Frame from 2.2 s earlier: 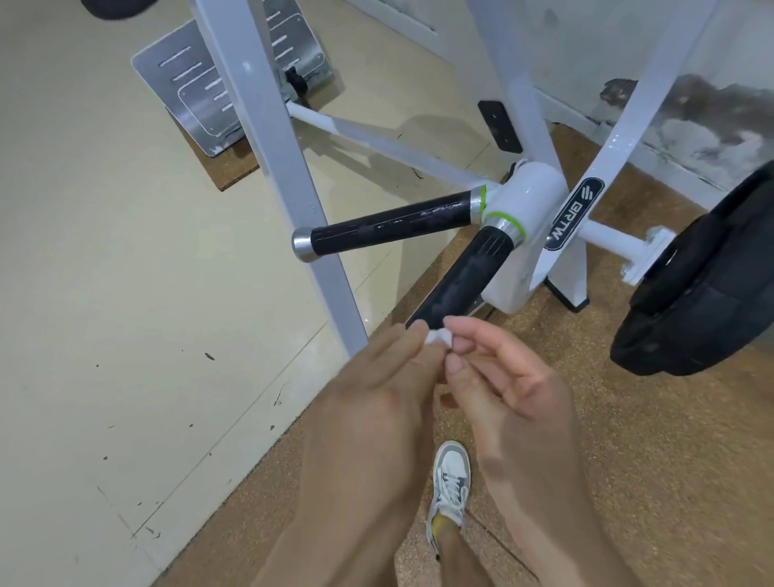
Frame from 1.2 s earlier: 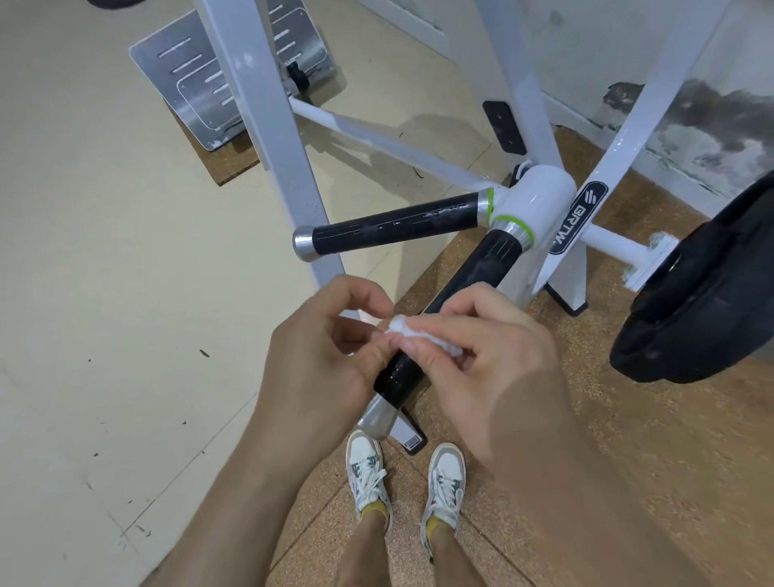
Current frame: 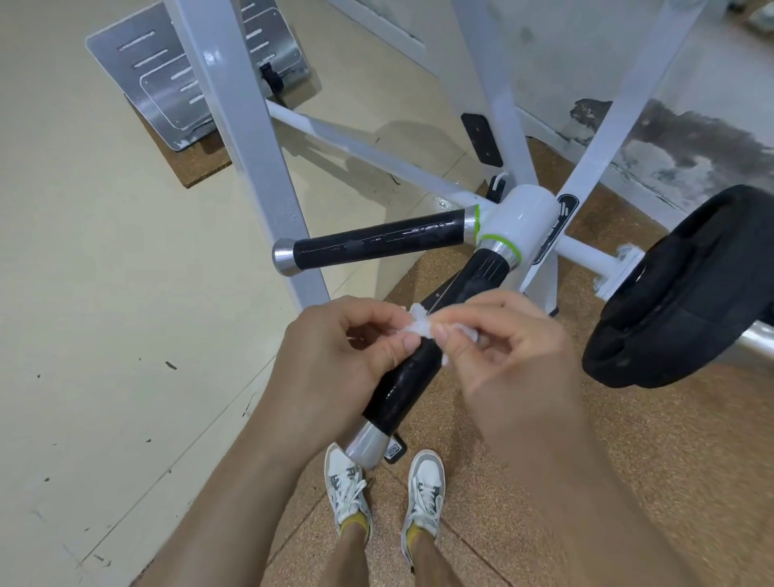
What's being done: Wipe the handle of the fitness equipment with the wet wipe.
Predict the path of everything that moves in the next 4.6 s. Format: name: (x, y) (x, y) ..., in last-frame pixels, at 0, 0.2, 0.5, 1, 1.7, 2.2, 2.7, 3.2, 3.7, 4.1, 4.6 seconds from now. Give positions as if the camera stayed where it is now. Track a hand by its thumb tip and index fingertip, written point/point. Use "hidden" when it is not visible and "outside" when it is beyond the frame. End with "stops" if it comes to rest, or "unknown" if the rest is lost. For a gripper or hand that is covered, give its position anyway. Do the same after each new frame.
white wet wipe: (426, 324) (445, 321) (431, 333) (414, 327) (473, 259) (472, 277) (490, 248) (481, 252) (508, 260) (495, 259) (486, 245)
left hand: (420, 330)/(420, 322) (442, 315)/(449, 321) (433, 343)/(433, 332) (434, 372)/(428, 325) (433, 363)/(442, 288) (434, 327)/(472, 277) (458, 289)/(489, 263) (502, 289)/(501, 264) (510, 257)/(493, 263) (458, 245)/(486, 244) (473, 228)/(456, 270)
right hand: (432, 327)/(424, 320) (451, 307)/(446, 295) (435, 334)/(415, 314) (435, 321)/(422, 321) (491, 259)/(475, 249) (488, 284)/(477, 269) (507, 251)/(494, 243) (486, 264)/(472, 248) (521, 262)/(523, 253) (513, 274)/(501, 254) (500, 270)/(502, 233)

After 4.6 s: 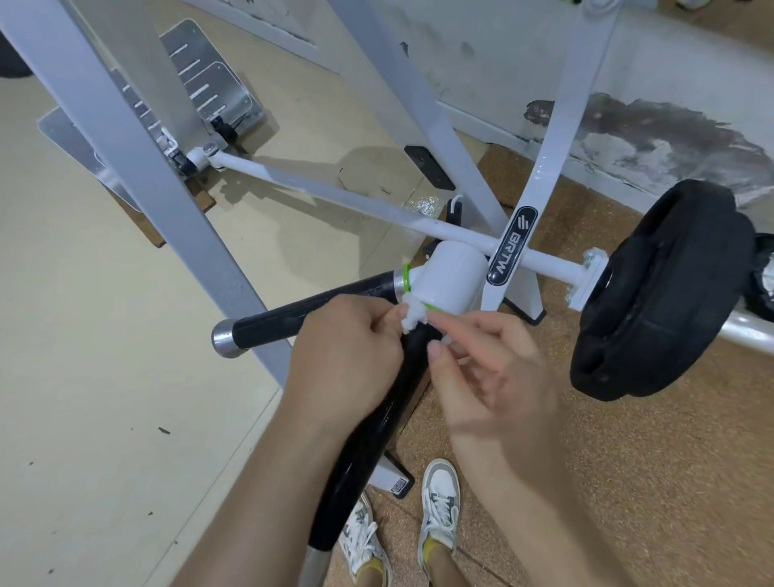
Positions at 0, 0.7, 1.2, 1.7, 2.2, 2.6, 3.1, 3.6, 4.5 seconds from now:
white wet wipe: (415, 313) (452, 351) (441, 332) (428, 338) (425, 362) (432, 357) (440, 352) (447, 344) (436, 369)
left hand: (399, 297)/(388, 344) (432, 366)/(436, 341) (439, 323)/(441, 316) (415, 336)/(420, 347) (419, 351)/(424, 358) (422, 393)/(484, 334) (422, 373)/(440, 335) (420, 377)/(433, 340) (394, 421)/(414, 367)
right hand: (428, 344)/(420, 309) (450, 359)/(442, 325) (447, 333)/(449, 335) (430, 346)/(433, 342) (423, 358)/(419, 354) (441, 372)/(448, 360) (440, 351)/(427, 329) (442, 350)/(449, 335) (437, 373)/(439, 374)

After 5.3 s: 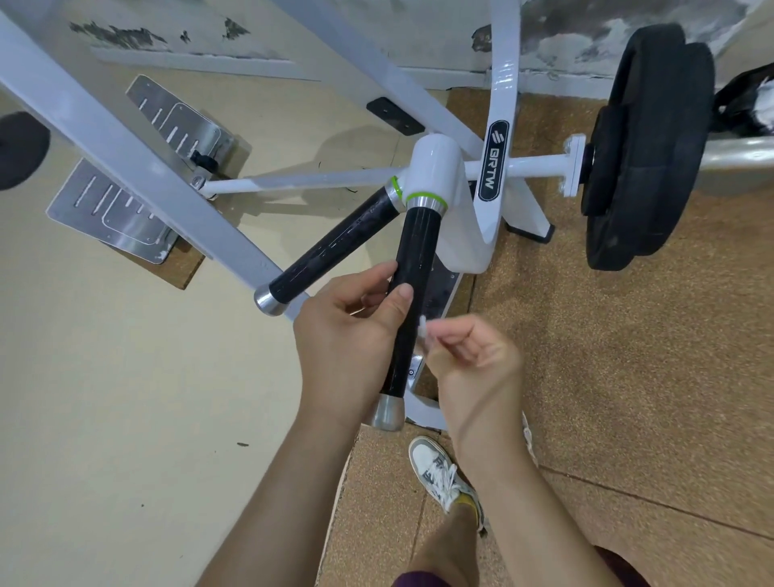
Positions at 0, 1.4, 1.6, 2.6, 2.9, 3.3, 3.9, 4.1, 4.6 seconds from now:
white wet wipe: (423, 328) (400, 402) (404, 424) (349, 410) (350, 392) (360, 364) (368, 342) (378, 315) (376, 304)
left hand: (406, 286)/(395, 258) (372, 392)/(367, 377) (368, 400)/(363, 393) (337, 405)/(346, 390) (352, 390)/(354, 377) (368, 366)/(368, 357) (373, 346)/(365, 337) (379, 320)/(375, 310) (375, 323)/(372, 304)
right hand: (421, 338)/(419, 332) (404, 396)/(396, 392) (404, 410)/(393, 411) (387, 429)/(350, 414) (391, 416)/(353, 403) (388, 400)/(358, 405) (410, 340)/(374, 322) (407, 322)/(373, 299) (417, 266)/(383, 231)

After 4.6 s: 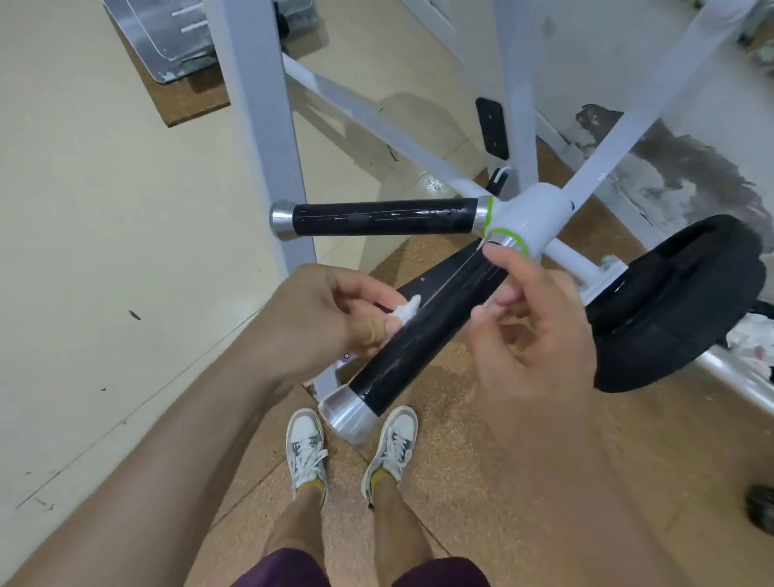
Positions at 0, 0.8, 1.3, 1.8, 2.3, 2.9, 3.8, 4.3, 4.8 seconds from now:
white wet wipe: (408, 310) (434, 280) (475, 247) (483, 233) (482, 240) (517, 266) (539, 268) (541, 191) (447, 137)
left hand: (396, 327)/(404, 307) (432, 292)/(437, 283) (477, 242)/(488, 244) (487, 223)/(485, 242) (485, 229)/(492, 248) (511, 278)/(551, 259) (545, 243)/(533, 251) (523, 194)/(543, 176) (450, 155)/(454, 142)
right hand: (479, 307)/(474, 254) (501, 309)/(500, 249) (505, 292)/(514, 247) (515, 294)/(523, 251) (509, 280)/(528, 245) (525, 257)/(539, 245) (534, 265)/(554, 253) (541, 182)/(554, 160) (450, 105)/(416, 148)

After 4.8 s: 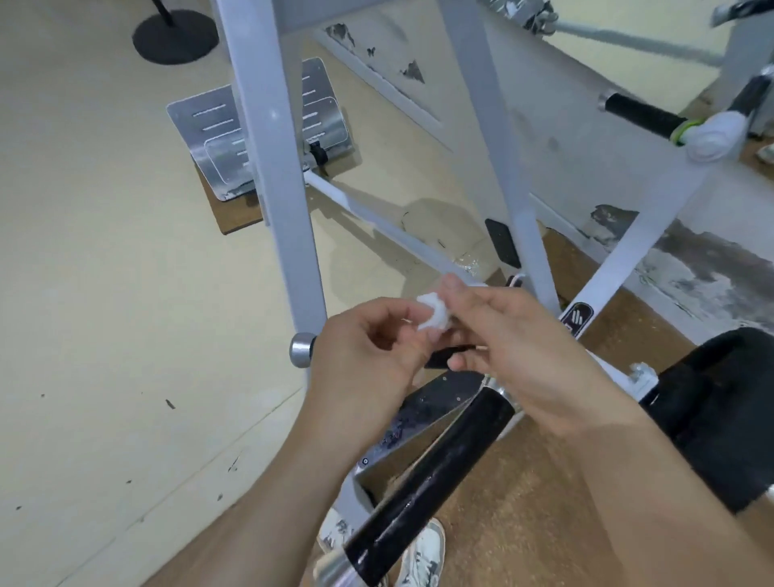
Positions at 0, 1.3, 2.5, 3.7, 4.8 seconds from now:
white wet wipe: (433, 311) (375, 296) (428, 349) (434, 353) (361, 360)
left hand: (436, 324)/(439, 315) (360, 300)/(361, 283) (423, 353)/(427, 345) (353, 344)/(349, 335) (306, 346)/(303, 340)
right hand: (433, 289)/(407, 318) (387, 290)/(351, 226) (418, 339)/(413, 351) (428, 349)/(428, 356) (352, 356)/(359, 359)

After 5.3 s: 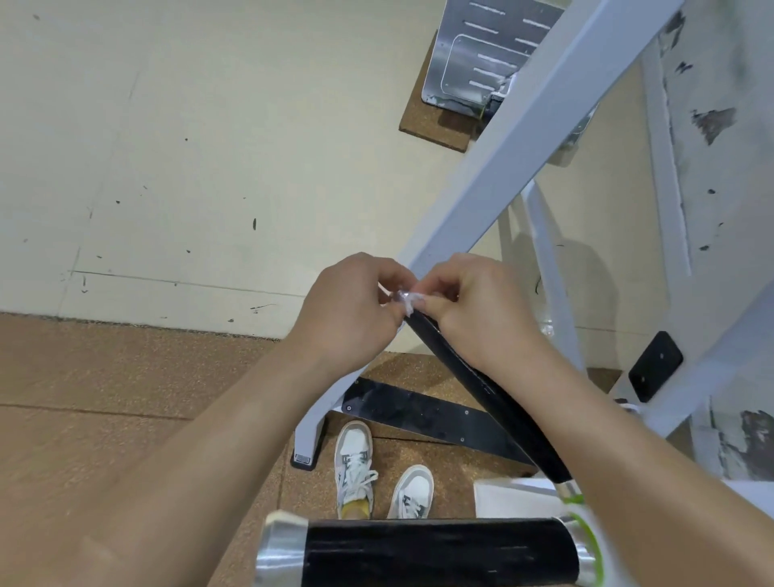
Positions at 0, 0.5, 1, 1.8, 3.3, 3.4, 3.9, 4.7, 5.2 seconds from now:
white wet wipe: (408, 300) (427, 308) (456, 329) (453, 313) (492, 345) (477, 316) (502, 355) (531, 375) (566, 416)
left hand: (408, 296)/(422, 288) (444, 303)/(441, 294) (455, 321)/(455, 328) (457, 303)/(452, 314) (447, 332)/(471, 325) (452, 336)/(483, 333) (479, 353)/(488, 342) (538, 389)/(503, 359) (549, 413)/(552, 401)
right hand: (411, 297)/(409, 305) (444, 308)/(428, 299) (482, 328)/(459, 331) (517, 354)/(492, 349) (494, 358)/(485, 346) (480, 335)/(469, 320) (501, 367)/(495, 358) (525, 383)/(519, 375) (563, 426)/(550, 414)

